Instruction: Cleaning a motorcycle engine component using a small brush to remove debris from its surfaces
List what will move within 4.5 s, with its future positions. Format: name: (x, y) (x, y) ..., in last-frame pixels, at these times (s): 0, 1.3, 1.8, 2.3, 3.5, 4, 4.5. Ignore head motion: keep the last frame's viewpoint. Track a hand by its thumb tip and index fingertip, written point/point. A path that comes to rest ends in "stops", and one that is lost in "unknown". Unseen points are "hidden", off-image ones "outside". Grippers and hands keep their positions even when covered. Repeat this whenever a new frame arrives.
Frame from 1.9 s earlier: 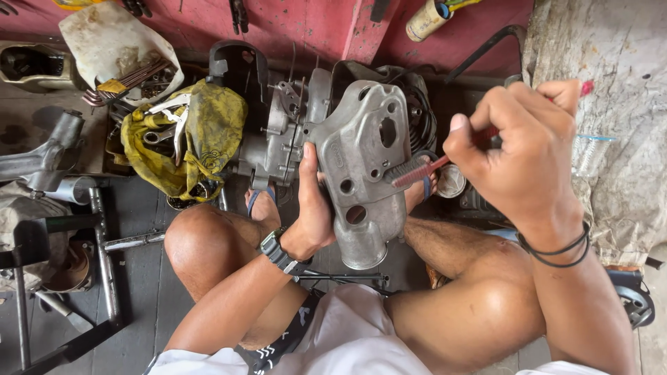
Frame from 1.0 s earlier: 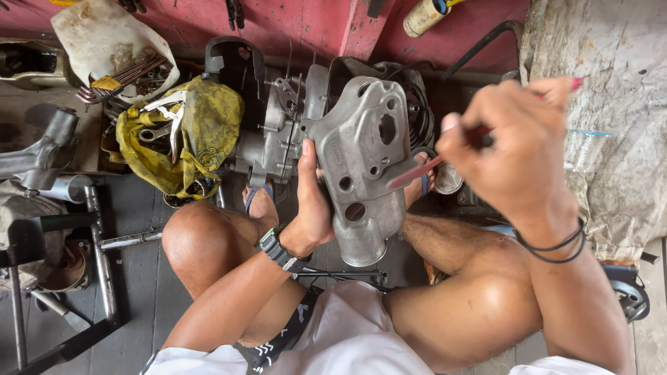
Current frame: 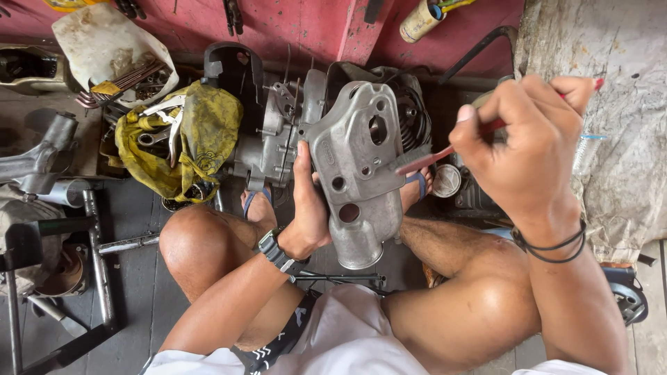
small red-handled wire brush: (494, 125) (467, 145) (481, 136) (467, 145) (460, 151) (469, 144) (471, 142)
right hand: (459, 107)/(482, 134) (439, 119)/(464, 147) (446, 115)/(470, 143) (441, 118)/(467, 146) (435, 121)/(460, 146) (440, 121)/(464, 144) (444, 118)/(468, 144)

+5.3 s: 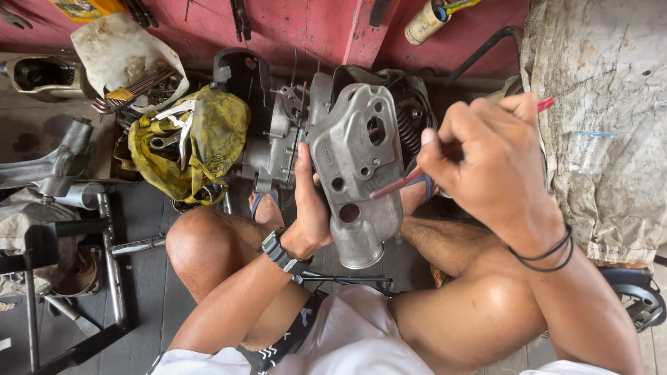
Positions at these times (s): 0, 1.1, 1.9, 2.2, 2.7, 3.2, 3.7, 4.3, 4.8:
left hand: (300, 147)/(371, 148) (298, 148)/(368, 146) (298, 147)/(369, 146) (295, 148)/(367, 146) (289, 147)/(358, 140) (285, 147)/(354, 134) (294, 149)/(368, 144) (299, 149)/(369, 147) (302, 152)/(371, 143)
right hand: (431, 123)/(454, 143) (427, 130)/(451, 153) (426, 132)/(452, 152) (421, 133)/(449, 154) (431, 129)/(459, 152) (433, 128)/(460, 152) (431, 132)/(455, 155) (422, 132)/(450, 153) (425, 131)/(450, 153)

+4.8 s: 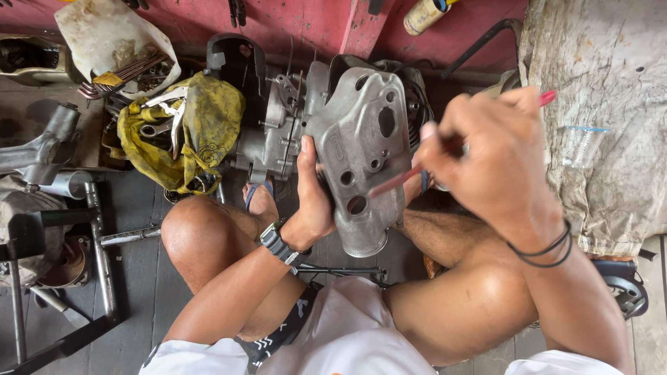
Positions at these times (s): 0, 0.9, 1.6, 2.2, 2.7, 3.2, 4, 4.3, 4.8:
small red-handled wire brush: (456, 146) (453, 147) (463, 140) (450, 148) (457, 146) (459, 142) (483, 130) (480, 132) (459, 150)
left hand: (305, 140)/(374, 133) (304, 139)/(372, 130) (306, 140)/(376, 137) (306, 139)/(377, 142) (305, 137)/(373, 137) (305, 138)/(374, 140) (309, 140)/(382, 144) (309, 139)/(380, 141) (309, 140)/(377, 139)
right hand: (432, 121)/(456, 144) (429, 122)/(453, 143) (439, 116)/(463, 140) (424, 124)/(449, 143) (431, 123)/(453, 143) (435, 119)/(458, 141) (453, 106)/(475, 133) (448, 111)/(470, 136) (432, 123)/(459, 149)

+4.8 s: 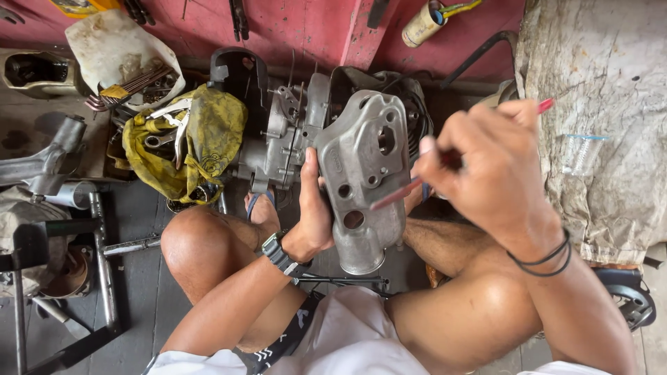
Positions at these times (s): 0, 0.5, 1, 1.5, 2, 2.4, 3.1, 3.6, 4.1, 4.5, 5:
small red-handled wire brush: (455, 158) (456, 159) (469, 149) (457, 162) (477, 149) (482, 145) (456, 161) (458, 156) (454, 160) (443, 169) (464, 151)
right hand: (429, 132)/(456, 158) (430, 134)/(453, 158) (438, 127)/(463, 153) (432, 137)/(457, 160) (446, 127)/(471, 152) (450, 127)/(472, 152) (429, 138)/(452, 162) (431, 134)/(456, 158) (429, 136)/(452, 160) (418, 143)/(442, 164) (427, 133)/(454, 156)

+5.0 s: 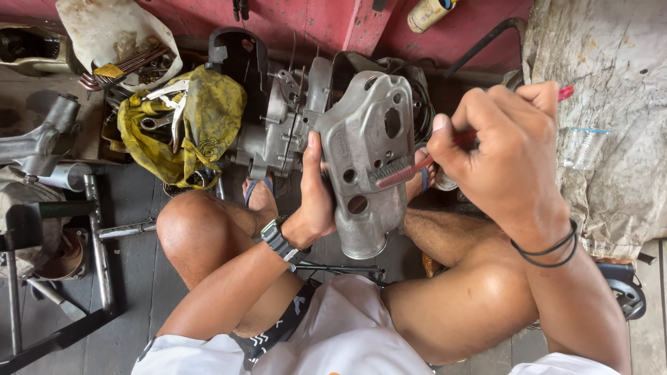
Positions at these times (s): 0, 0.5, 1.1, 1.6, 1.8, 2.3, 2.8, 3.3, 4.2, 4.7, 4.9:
small red-handled wire brush: (469, 138) (446, 155) (452, 152) (459, 145) (450, 156) (467, 142) (447, 159) (468, 141) (453, 148) (461, 146) (473, 135)
right hand: (431, 118)/(458, 142) (419, 129)/(444, 151) (427, 125)/(451, 149) (430, 122)/(457, 145) (424, 129)/(450, 152) (435, 120)/(460, 146) (421, 130)/(445, 154) (432, 122)/(454, 142) (426, 124)/(450, 144) (431, 122)/(455, 146) (442, 112)/(467, 138)

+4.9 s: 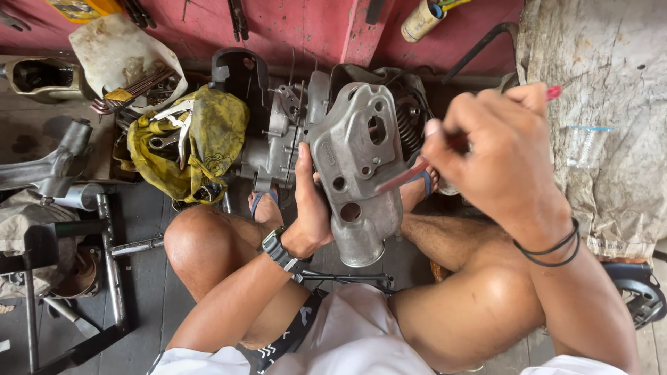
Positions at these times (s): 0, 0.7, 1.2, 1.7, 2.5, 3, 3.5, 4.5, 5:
small red-handled wire brush: (463, 142) (469, 138) (436, 166) (466, 142) (443, 161) (456, 150) (443, 159) (465, 143) (452, 152)
left hand: (302, 147)/(371, 150) (302, 147)/(369, 144) (302, 148)/(374, 145) (301, 145)/(374, 142) (304, 145)/(375, 147) (304, 146)/(377, 147) (304, 146)/(375, 147) (305, 149)/(377, 148) (307, 149)/(394, 148)
right hand: (432, 122)/(457, 145) (431, 122)/(456, 141) (413, 142)/(436, 160) (427, 124)/(450, 143) (415, 135)/(441, 155) (424, 127)/(451, 149) (413, 137)/(439, 156) (430, 123)/(458, 147) (425, 129)/(449, 150)

